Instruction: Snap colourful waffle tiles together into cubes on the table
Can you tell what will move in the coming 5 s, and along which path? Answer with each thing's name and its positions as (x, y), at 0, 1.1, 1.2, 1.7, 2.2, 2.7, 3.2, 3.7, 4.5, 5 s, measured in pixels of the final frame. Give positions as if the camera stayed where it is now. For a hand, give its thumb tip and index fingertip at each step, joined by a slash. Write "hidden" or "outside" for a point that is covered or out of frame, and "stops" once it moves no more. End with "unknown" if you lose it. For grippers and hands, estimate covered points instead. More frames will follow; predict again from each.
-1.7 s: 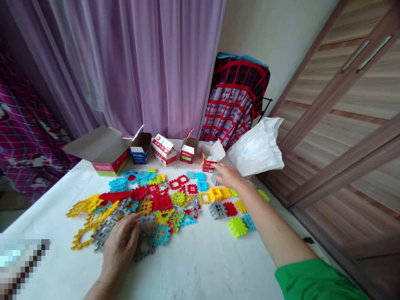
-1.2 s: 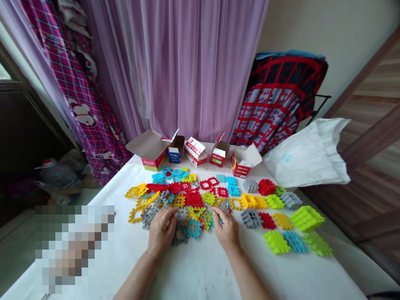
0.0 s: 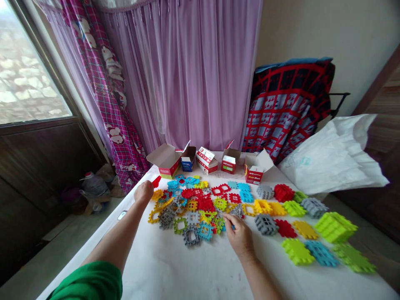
yellow lattice waffle tile: (192, 204) (180, 211) (177, 214) (178, 218) (178, 218) (176, 221) (177, 220) (178, 219) (176, 217) (175, 215)
grey tile with round hole: (191, 237) (191, 237) (191, 237) (191, 237) (191, 237) (191, 237) (191, 237) (193, 262) hidden hidden
left hand: (155, 187)/(151, 183) (184, 195)/(183, 195) (185, 191)/(184, 194) (192, 179)/(189, 176) (194, 189)/(195, 185) (172, 211)/(170, 201) (188, 242)/(182, 215) (194, 253)/(192, 225) (190, 225)/(184, 212) (203, 241)/(208, 235)
right hand: (227, 219)/(222, 216) (227, 218)/(221, 215) (227, 218)/(221, 215) (227, 215)/(220, 213) (227, 216)/(220, 213) (227, 215)/(220, 212) (228, 218)/(222, 214) (230, 227)/(224, 220) (212, 253)/(215, 235) (217, 244)/(212, 237)

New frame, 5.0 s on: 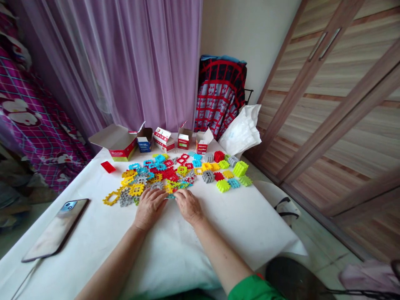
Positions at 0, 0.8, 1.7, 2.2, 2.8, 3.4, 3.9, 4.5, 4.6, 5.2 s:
blue window waffle tile: (171, 197) (171, 194) (172, 198) (172, 199) (184, 195) (235, 180) stops
left hand: (165, 200)/(169, 195) (167, 192)/(166, 201) (168, 198)/(165, 200) (169, 200)/(166, 202) (163, 193)/(163, 197) (162, 196)/(161, 196) (164, 196)/(161, 196) (164, 196)/(161, 196) (163, 196)/(161, 197) (150, 191)/(152, 189)
right hand: (176, 199)/(172, 196) (175, 201)/(176, 184) (182, 200)/(176, 188) (175, 204)/(170, 191) (185, 202)/(182, 190) (241, 184)/(236, 178) (239, 186)/(232, 178) (240, 185)/(231, 177) (241, 184)/(231, 175) (191, 179)/(188, 179)

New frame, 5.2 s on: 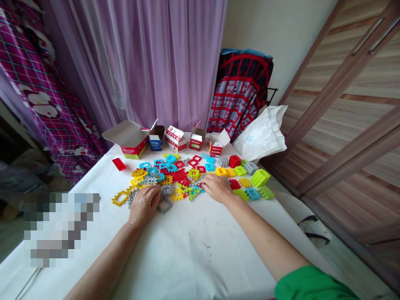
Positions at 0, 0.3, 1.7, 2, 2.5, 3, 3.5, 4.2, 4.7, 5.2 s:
red window waffle tile: (201, 169) (187, 179) (189, 182) (190, 182) (190, 184) (193, 181) (193, 178) (218, 164) (238, 154) (235, 157)
right hand: (204, 184)/(201, 184) (187, 181)/(184, 180) (191, 187)/(188, 179) (190, 186)/(191, 176) (190, 189)/(192, 179) (196, 182)/(194, 173) (193, 184)/(191, 171) (213, 168)/(221, 156) (235, 156)/(248, 147) (233, 158)/(243, 149)

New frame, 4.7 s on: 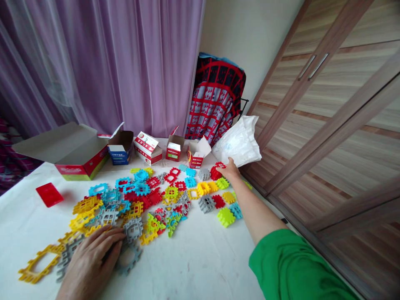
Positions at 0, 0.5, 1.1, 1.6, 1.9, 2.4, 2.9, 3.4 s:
right hand: (217, 169)/(229, 158) (215, 171)/(224, 160) (215, 173)/(222, 163) (215, 173)/(222, 163) (218, 173)/(223, 162) (215, 225)/(206, 221) (204, 233)/(195, 230) (204, 233)/(195, 229)

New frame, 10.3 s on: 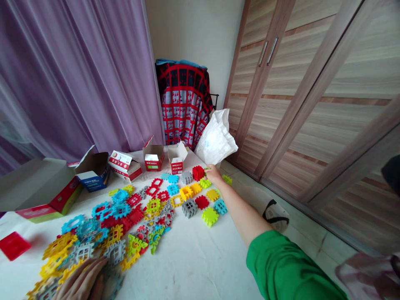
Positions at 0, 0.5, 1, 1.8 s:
right hand: (206, 171)/(205, 166) (205, 172)/(206, 164) (203, 175)/(205, 164) (204, 179)/(200, 180)

